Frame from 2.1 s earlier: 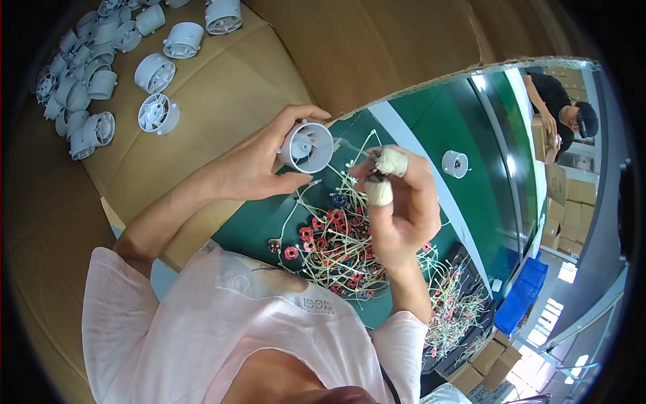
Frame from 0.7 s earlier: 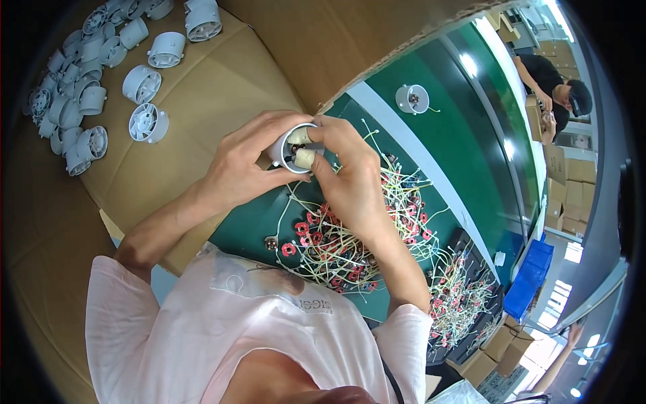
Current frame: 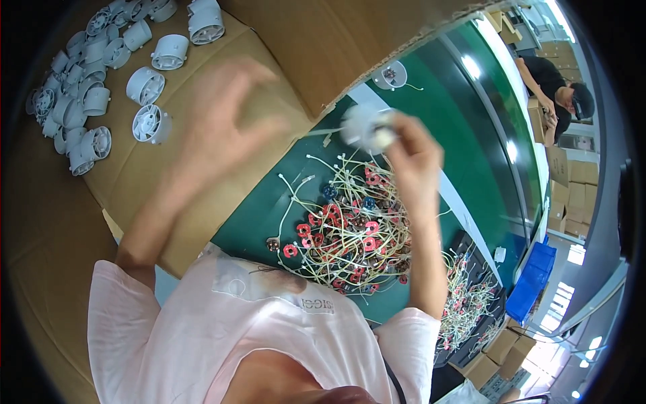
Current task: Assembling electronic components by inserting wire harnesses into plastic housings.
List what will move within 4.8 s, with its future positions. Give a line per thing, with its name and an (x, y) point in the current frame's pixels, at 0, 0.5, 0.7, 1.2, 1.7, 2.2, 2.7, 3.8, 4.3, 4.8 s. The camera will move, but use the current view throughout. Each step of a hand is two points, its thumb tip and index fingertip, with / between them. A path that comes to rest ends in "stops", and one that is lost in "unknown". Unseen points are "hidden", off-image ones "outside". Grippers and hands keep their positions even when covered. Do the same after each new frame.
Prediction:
white plastic housing: (365, 129) (430, 84) (430, 84) (430, 84) hidden hidden hidden hidden hidden hidden
white plastic housing: (206, 27) (213, 28) (242, 63) (267, 104) (297, 160) (301, 166) stops
wire harness with round coil: hidden hidden hidden (384, 170) (437, 176) (402, 147) (389, 156) (328, 162) (310, 170) (303, 165)
white plastic housing: (203, 7) (210, 16) (212, 19) (209, 33) stops
white plastic housing: (170, 52) (180, 52) (183, 53) (172, 120) (163, 161) stops
left hand: (273, 117)/(269, 67) (215, 37)/(208, 9) (239, 75)/(242, 50) (271, 124)/(275, 84) (293, 184)/(317, 134) (292, 197)/(321, 145) (293, 194)/(320, 140) (302, 190)/(317, 133) (290, 182)/(316, 136) (299, 182)/(315, 133)
right hand: (384, 136)/(381, 117) (336, 203)/(319, 191) (333, 204)/(323, 192) (392, 176)/(381, 157) (444, 189)/(447, 158) (411, 160)/(409, 130) (396, 164)/(403, 139) (322, 182)/(328, 152) (315, 180)/(314, 156) (323, 176)/(318, 152)

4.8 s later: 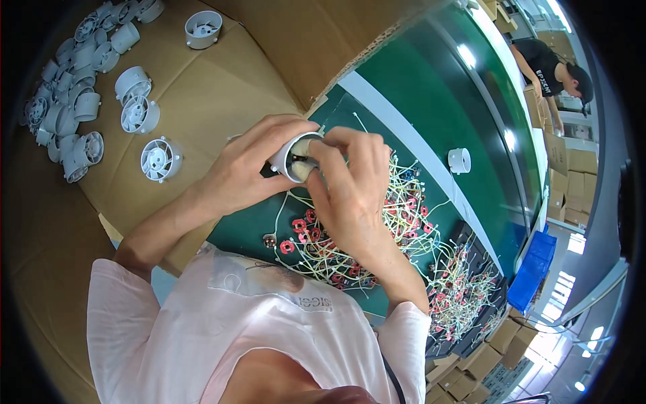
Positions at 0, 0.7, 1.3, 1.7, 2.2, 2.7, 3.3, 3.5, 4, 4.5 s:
white plastic housing: (298, 158) (392, 86) (374, 67) (374, 67) hidden hidden hidden hidden hidden hidden
wire harness with round coil: (300, 159) (396, 86) (380, 67) hidden hidden hidden hidden hidden hidden hidden
white plastic housing: (203, 29) (210, 25) (282, 118) (281, 121) (286, 132) (289, 135) (298, 134) (293, 146) (305, 162) (305, 157)
wire harness with round coil: hidden hidden hidden (389, 170) (406, 156) (384, 142) (372, 127) (315, 143) (355, 139) (343, 157)
left hand: (297, 176)/(311, 126) (223, 55)/(210, 26) (279, 134)/(287, 106) (293, 154)/(295, 102) (301, 164)/(295, 107) (305, 169)/(294, 104) (296, 157)/(303, 100) (300, 154)/(306, 108) (306, 183)/(318, 134) (301, 176)/(316, 127)
right hand: (321, 168)/(315, 145) (403, 92)/(403, 79) (328, 211)/(320, 197) (394, 187)/(389, 155) (406, 165)/(406, 132) (379, 153)/(386, 121) (362, 135)/(373, 106) (319, 146)/(324, 118) (367, 141)/(356, 122) (340, 168)/(338, 142)

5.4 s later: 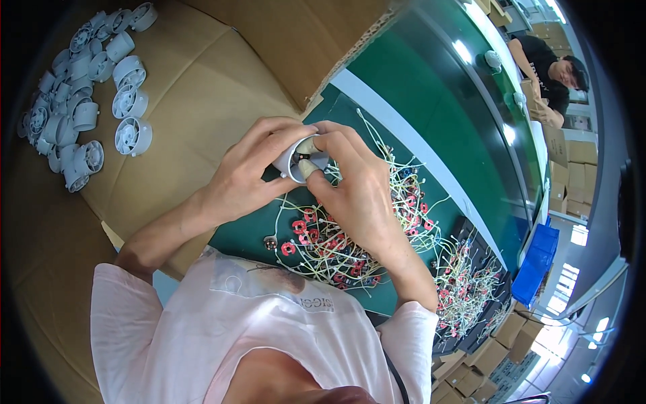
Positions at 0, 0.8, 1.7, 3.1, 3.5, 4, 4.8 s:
white plastic housing: (303, 159) (306, 146) (407, 60) hidden hidden hidden hidden
wire harness with round coil: (302, 158) (320, 143) hidden hidden hidden hidden hidden
white plastic housing: (132, 136) (132, 136) (132, 136) (132, 136) (132, 136) (132, 136) (139, 102)
white plastic housing: hidden hidden hidden (135, 107) (135, 107) (135, 107) (159, 68)
bunch of white plastic housings: (72, 95) (72, 95) (63, 103) (130, 54) (138, 51) (147, 53) (179, 59)
left hand: (297, 175)/(311, 129) (309, 172)/(318, 115) (56, 159)/(56, 158) (51, 96)/(62, 90) (47, 102)/(46, 116) (48, 92)/(62, 79) (83, 36)/(95, 30)
right hand: (314, 170)/(316, 147) (327, 153)/(323, 127) (254, 76)/(233, 65) (274, 83)/(256, 72) (277, 83)/(256, 75) (254, 104)/(234, 96) (170, 158)/(147, 147)

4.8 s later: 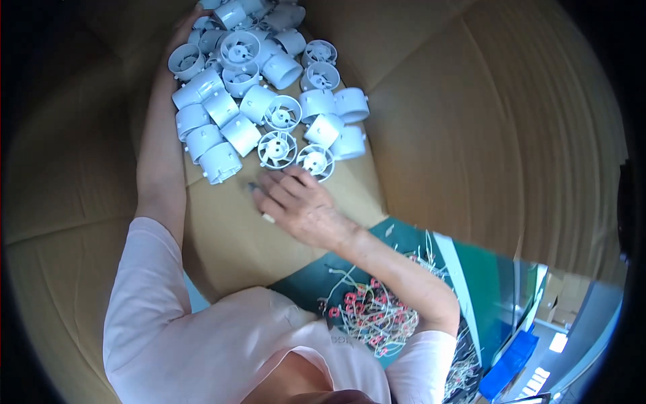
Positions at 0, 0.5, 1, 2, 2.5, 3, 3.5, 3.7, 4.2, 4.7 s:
white plastic housing: (277, 149) (314, 181) (315, 191) (305, 187) (302, 186) (365, 228) (334, 196) (344, 186) (348, 171) (343, 196)
wire harness with round coil: hidden hidden hidden hidden hidden hidden (462, 217) (450, 238) (435, 248) (344, 237)
white plastic housing: (315, 163) (371, 94) stops
white plastic housing: (282, 113) (289, 135) (307, 101) stops
bunch of white plastic housings: (260, 89) (262, 87) (252, 92) (238, 71) stops
left hand: outside/(203, 2) outside outside (348, 195)/(383, 147) (302, 191)/(332, 156) (344, 255)/(396, 247) (313, 216)/(360, 200) (333, 219)/(374, 172) (353, 197)/(369, 152) (328, 207)/(377, 175)
right hand: (277, 209)/(260, 189) (356, 213)/(355, 188) (428, 146)/(442, 119) (364, 192)/(358, 170) (334, 247)/(328, 232) (385, 227)/(382, 200) (455, 225)/(463, 197) (449, 242)/(452, 212) (446, 257)/(424, 218) (341, 252)/(338, 213)

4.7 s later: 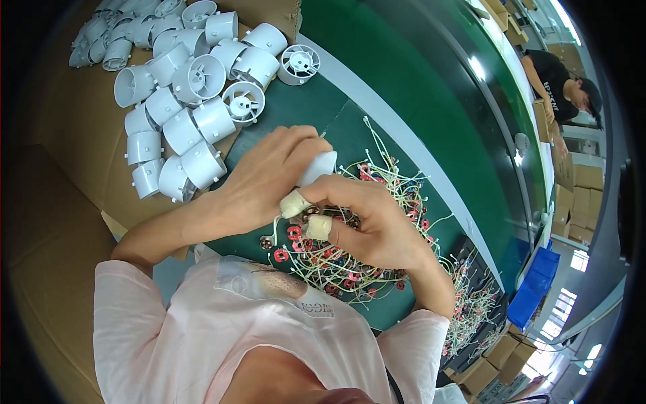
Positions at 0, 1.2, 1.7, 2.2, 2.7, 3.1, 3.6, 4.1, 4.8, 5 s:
white plastic housing: (316, 168) (320, 177) (321, 184) (321, 193) (318, 183) (318, 177) (316, 176) (318, 171) (422, 90) (433, 78)
wire harness with round coil: (312, 214) (397, 120) (381, 148) (366, 136) (356, 196) (344, 183) (322, 178) (319, 173) (423, 92) hidden
white plastic housing: (299, 64) (299, 64) (299, 64) (299, 64) (299, 64) (299, 64) (299, 64) (299, 64) (299, 64) (301, 78)
left hand: (306, 182)/(336, 140) (306, 212)/(334, 144) (313, 218)/(341, 156) (311, 229)/(344, 170) (319, 223)/(334, 150) (319, 205)/(340, 145) (320, 194)/(337, 142) (324, 195)/(335, 139) (299, 128)/(315, 76) (289, 125)/(305, 83)
right hand: (313, 229)/(301, 194) (395, 131)/(385, 96) (385, 161)/(371, 126) (373, 143)/(362, 125) (358, 201)/(347, 181) (340, 197)/(338, 165) (335, 186)/(326, 163) (340, 178)/(334, 157) (427, 96)/(426, 81) (309, 244)/(291, 233)

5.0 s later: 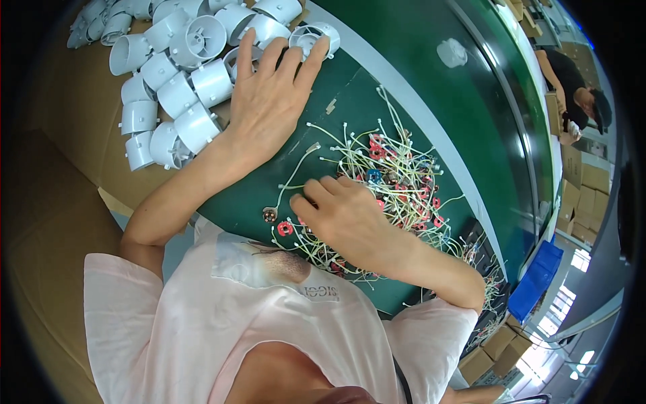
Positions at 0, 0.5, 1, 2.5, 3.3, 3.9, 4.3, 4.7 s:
white plastic housing: (315, 41) (303, 61) (339, 125) (335, 133) (340, 120) (354, 138) (345, 132) (347, 130)
wire harness with round coil: hidden (366, 177) (472, 130) (441, 131) (390, 208) (386, 166) (343, 143) (340, 135)
white plastic housing: (239, 64) (242, 65) (288, 78) stops
left hand: (299, 92)/(318, 48) (293, 89)/(317, 66) (325, 150)/(354, 126) (325, 186)/(351, 108) (324, 159)/(351, 94) (331, 166)/(363, 108) (334, 166)/(355, 104) (326, 162)/(349, 99)
right hand: (318, 216)/(299, 204) (374, 192)/(355, 171) (478, 144)/(467, 110) (449, 150)/(444, 101) (381, 225)/(384, 185) (378, 172)/(396, 136) (354, 159)/(353, 127) (364, 142)/(361, 122)

